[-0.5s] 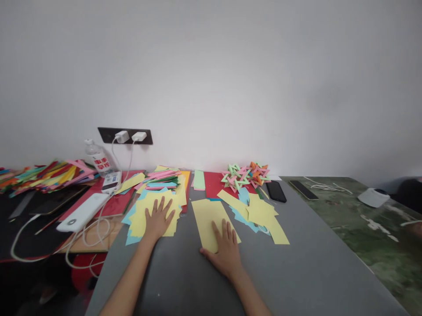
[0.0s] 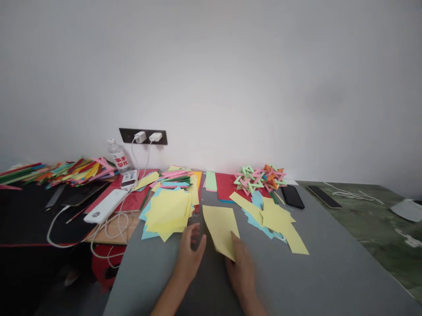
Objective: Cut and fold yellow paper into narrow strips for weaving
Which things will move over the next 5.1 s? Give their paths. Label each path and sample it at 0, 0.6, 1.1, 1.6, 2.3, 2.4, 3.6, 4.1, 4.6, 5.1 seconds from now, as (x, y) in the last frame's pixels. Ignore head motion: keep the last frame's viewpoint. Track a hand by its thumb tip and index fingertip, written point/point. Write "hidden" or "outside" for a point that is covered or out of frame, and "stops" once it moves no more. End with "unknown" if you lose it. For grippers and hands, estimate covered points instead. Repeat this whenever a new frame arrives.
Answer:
yellow paper sheet: (222, 227) (220, 225) (228, 232) (228, 240) (228, 245) (227, 245) (230, 271) (227, 269) stops
left hand: (203, 237)/(199, 226) (209, 233)/(213, 234) (215, 223)/(216, 226) (214, 243)/(218, 231) (211, 223)/(215, 220) (211, 222)/(214, 219) (219, 233)/(225, 237) (222, 236)/(226, 241) stops
right hand: (228, 253)/(230, 234) (217, 256)/(213, 248) (231, 266)/(225, 258) (242, 221)/(244, 211) (237, 226)/(233, 220) (233, 229)/(228, 222) (227, 227)/(223, 224) (222, 222)/(218, 222) stops

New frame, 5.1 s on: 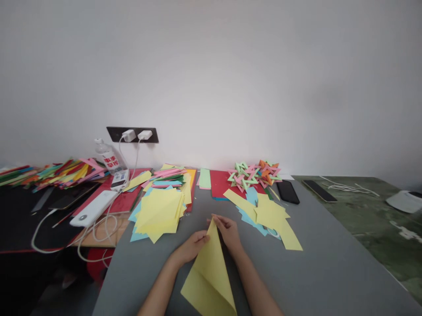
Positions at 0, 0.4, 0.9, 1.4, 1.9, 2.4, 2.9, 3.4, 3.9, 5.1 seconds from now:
yellow paper sheet: (210, 274) (214, 268) (218, 259) (221, 253) (221, 252) (220, 249) (220, 247) (217, 237) (217, 234) (211, 224)
left hand: (212, 236)/(217, 241) (211, 231)/(217, 240) (215, 232)/(214, 242) (215, 233)/(214, 243) (215, 234)/(215, 243) (212, 231)/(215, 241) (212, 230)/(215, 237) (209, 225)/(213, 230) (207, 223)/(211, 226) (201, 220)/(202, 218)
right hand: (215, 220)/(211, 220) (216, 221)/(215, 222) (224, 218)/(221, 219) (228, 215)/(225, 216) (228, 215)/(226, 216) (228, 216)/(223, 218) (227, 220)/(224, 222) (225, 221)/(219, 225) (225, 222)/(218, 228) (225, 221)/(220, 225)

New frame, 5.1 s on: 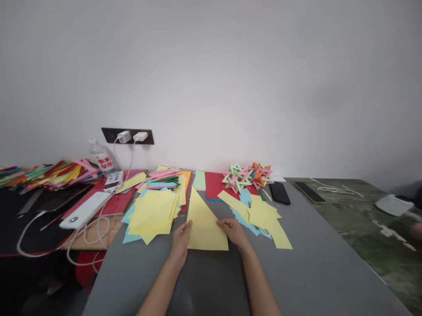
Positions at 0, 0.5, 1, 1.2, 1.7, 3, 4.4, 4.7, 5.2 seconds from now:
yellow paper sheet: (205, 226) (203, 225) (207, 224) (207, 228) (208, 229) (203, 238) (205, 246) (207, 247) (211, 252)
left hand: (195, 221)/(196, 219) (193, 219)/(195, 218) (196, 224)/(188, 212) (200, 229)/(199, 221) (201, 233)/(201, 223) (198, 228)/(195, 218) (201, 233)/(201, 231) (204, 235)/(203, 235) (206, 237)/(208, 249)
right hand: (219, 222)/(214, 226) (221, 222)/(219, 229) (224, 220)/(220, 217) (224, 221)/(220, 220) (219, 234)/(217, 224) (222, 218)/(221, 213) (225, 219)/(220, 219) (226, 219)/(220, 218) (225, 221)/(219, 216)

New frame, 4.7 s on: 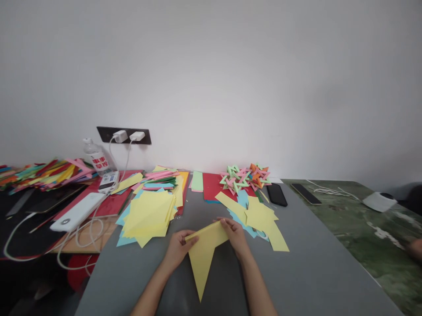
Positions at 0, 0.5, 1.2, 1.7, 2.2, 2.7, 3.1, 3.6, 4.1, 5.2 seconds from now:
yellow paper sheet: (204, 249) (208, 255) (209, 262) (207, 265) (208, 265) (216, 253) (212, 251) (211, 258) (212, 253) (209, 257)
left hand: (200, 237)/(200, 237) (203, 239)/(205, 251) (207, 243)/(208, 253) (209, 242)/(209, 245) (207, 239)/(209, 243) (207, 240)/(208, 243) (202, 236)/(204, 243) (200, 244)/(206, 239) (199, 245)/(207, 237) (179, 254)/(194, 247)
right hand: (224, 221)/(217, 220) (222, 223)/(216, 218) (215, 231)/(213, 226) (209, 237)/(209, 227) (215, 228)/(217, 224) (228, 220)/(230, 218) (226, 221)/(228, 216) (211, 230)/(211, 232) (229, 221)/(227, 224) (218, 226)/(219, 228)

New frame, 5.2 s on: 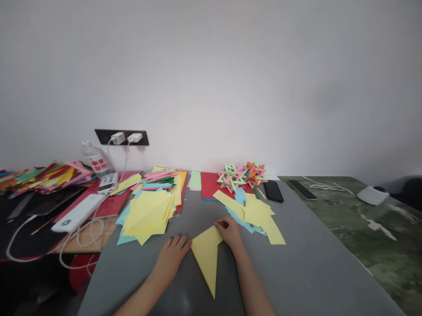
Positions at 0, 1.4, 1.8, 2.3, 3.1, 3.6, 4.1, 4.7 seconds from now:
yellow paper sheet: (207, 253) (209, 251) (209, 254) (209, 253) (205, 256) (206, 247) (205, 242) (203, 236)
left hand: (178, 250)/(192, 244) (198, 266)/(208, 247) (205, 242)/(210, 237) (196, 242)/(201, 238) (177, 263)/(186, 256) (203, 294)/(216, 274) (193, 266)/(204, 254) (192, 233)/(200, 225)
right hand: (216, 223)/(217, 225) (221, 220)/(220, 224) (218, 223)/(218, 222) (217, 223)/(218, 222) (208, 258)/(207, 230) (205, 255)/(210, 228) (210, 238)/(212, 231) (214, 225)/(213, 229)

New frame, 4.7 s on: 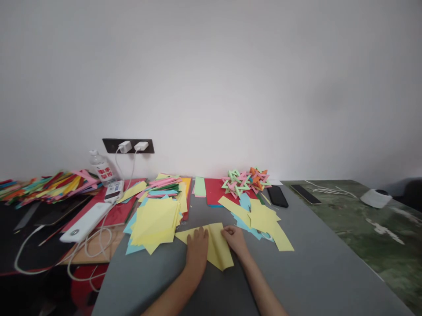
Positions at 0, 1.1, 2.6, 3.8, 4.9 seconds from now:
yellow paper sheet: (211, 243) (207, 241) (200, 242) (200, 243) (211, 247)
yellow paper strip: hidden hidden (225, 245) (230, 242) (259, 216)
left hand: (201, 239)/(207, 231) (207, 246)/(208, 230) (208, 247)/(208, 230) (214, 248)/(207, 231) (213, 264)/(219, 250)
right hand: (222, 231)/(221, 235) (223, 228)/(225, 235) (226, 234)/(232, 245) (233, 252)/(240, 263) (252, 242)/(256, 232)

